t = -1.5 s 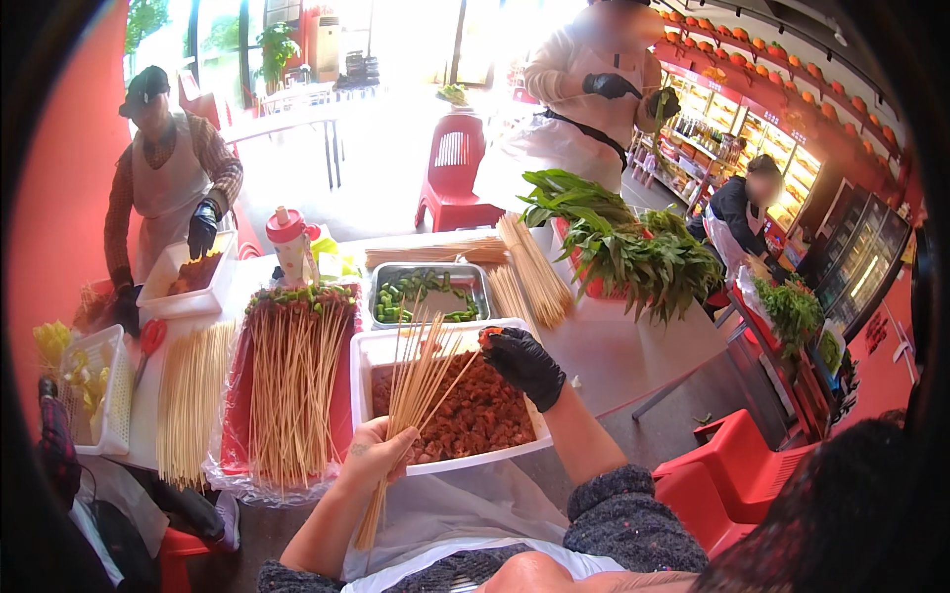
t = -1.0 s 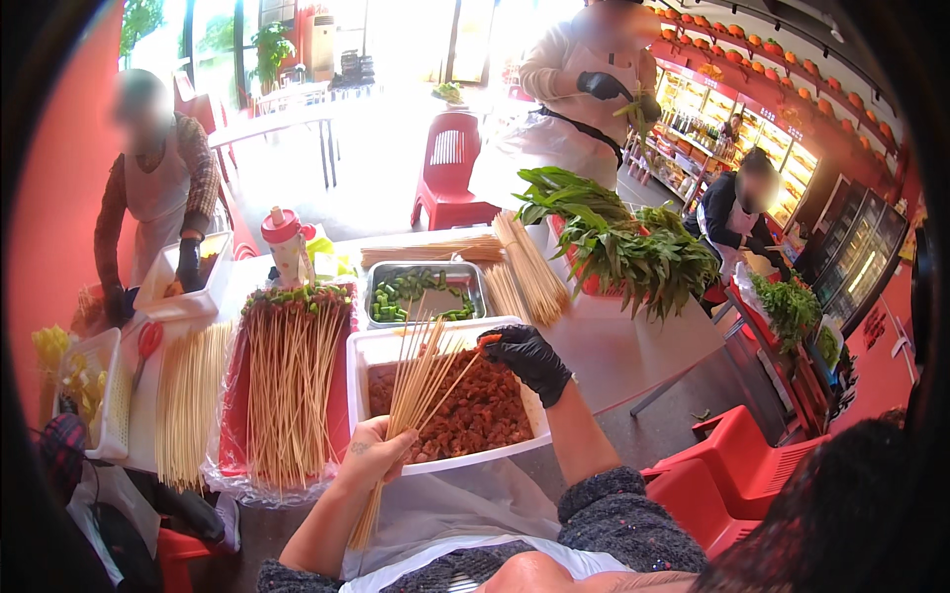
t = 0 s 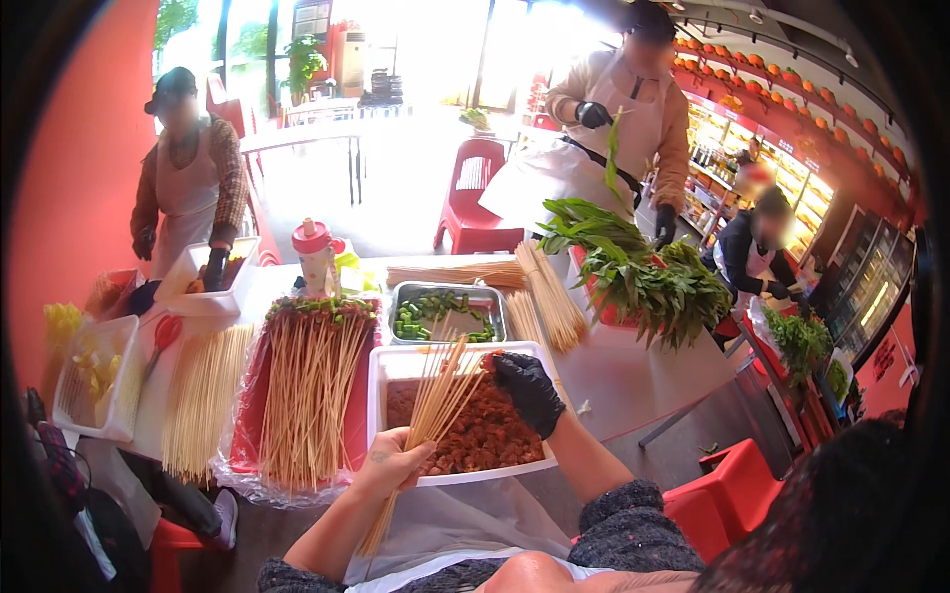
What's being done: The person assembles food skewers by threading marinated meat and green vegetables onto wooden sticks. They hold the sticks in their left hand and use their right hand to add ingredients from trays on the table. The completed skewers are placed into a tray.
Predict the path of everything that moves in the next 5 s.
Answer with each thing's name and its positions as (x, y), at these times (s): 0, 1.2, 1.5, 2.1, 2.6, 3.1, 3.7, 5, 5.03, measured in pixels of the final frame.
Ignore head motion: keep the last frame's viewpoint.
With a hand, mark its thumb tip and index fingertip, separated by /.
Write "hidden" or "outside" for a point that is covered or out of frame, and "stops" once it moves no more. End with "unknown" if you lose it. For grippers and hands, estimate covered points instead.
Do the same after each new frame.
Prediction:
marinated meat piece: (488, 362) (478, 370) (475, 369) (451, 355) (452, 357) (458, 363) (464, 367) (455, 362) (455, 362)
marinated meat piece: hidden hidden hidden hidden (470, 372) (474, 372) (490, 359) (474, 365) (474, 365)
left hand: (435, 444)/(434, 448) (424, 439)/(427, 446) (424, 442)/(429, 453) (414, 437)/(425, 448) (419, 438)/(424, 454) stops
right hand: (499, 359)/(490, 362) (485, 370)/(479, 375) (482, 374)/(473, 372) (473, 375)/(472, 387) (478, 372)/(470, 369) (481, 375)/(472, 367) (498, 360)/(490, 354) (483, 375)/(483, 365) (482, 377)/(482, 366)

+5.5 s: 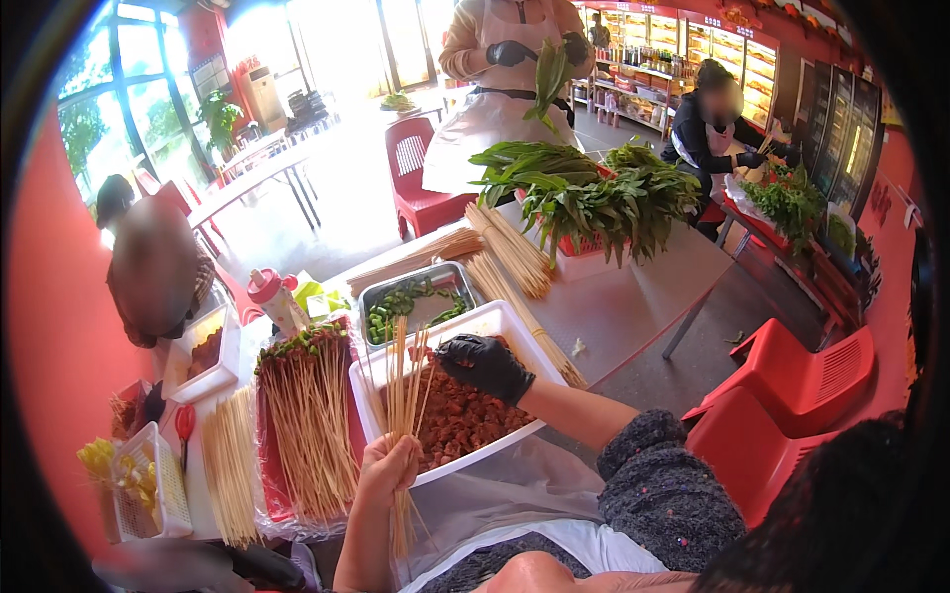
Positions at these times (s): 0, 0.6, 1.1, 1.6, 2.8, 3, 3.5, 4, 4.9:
marinated meat piece: (417, 354) (408, 353) hidden hidden (391, 355) (390, 354) (395, 355) (397, 356) (384, 355)
marinated meat piece: hidden hidden hidden (450, 364) (456, 332) (453, 334) (457, 335) (460, 336) (444, 355)
left hand: (405, 436)/(416, 449) (419, 436)/(428, 439) (417, 439)/(424, 439) (415, 435)/(425, 443) (425, 436)/(426, 448) (424, 437)/(426, 448) (428, 437)/(429, 447) (428, 437)/(430, 446) (420, 434)/(424, 446)
right hand: (444, 363)/(441, 354) (490, 374)/(483, 364) (458, 407)/(455, 402) (458, 357)/(449, 355) (465, 329)/(460, 327) (463, 331)/(456, 328) (467, 331)/(459, 330) (463, 355)/(455, 338) (451, 353)/(444, 356)

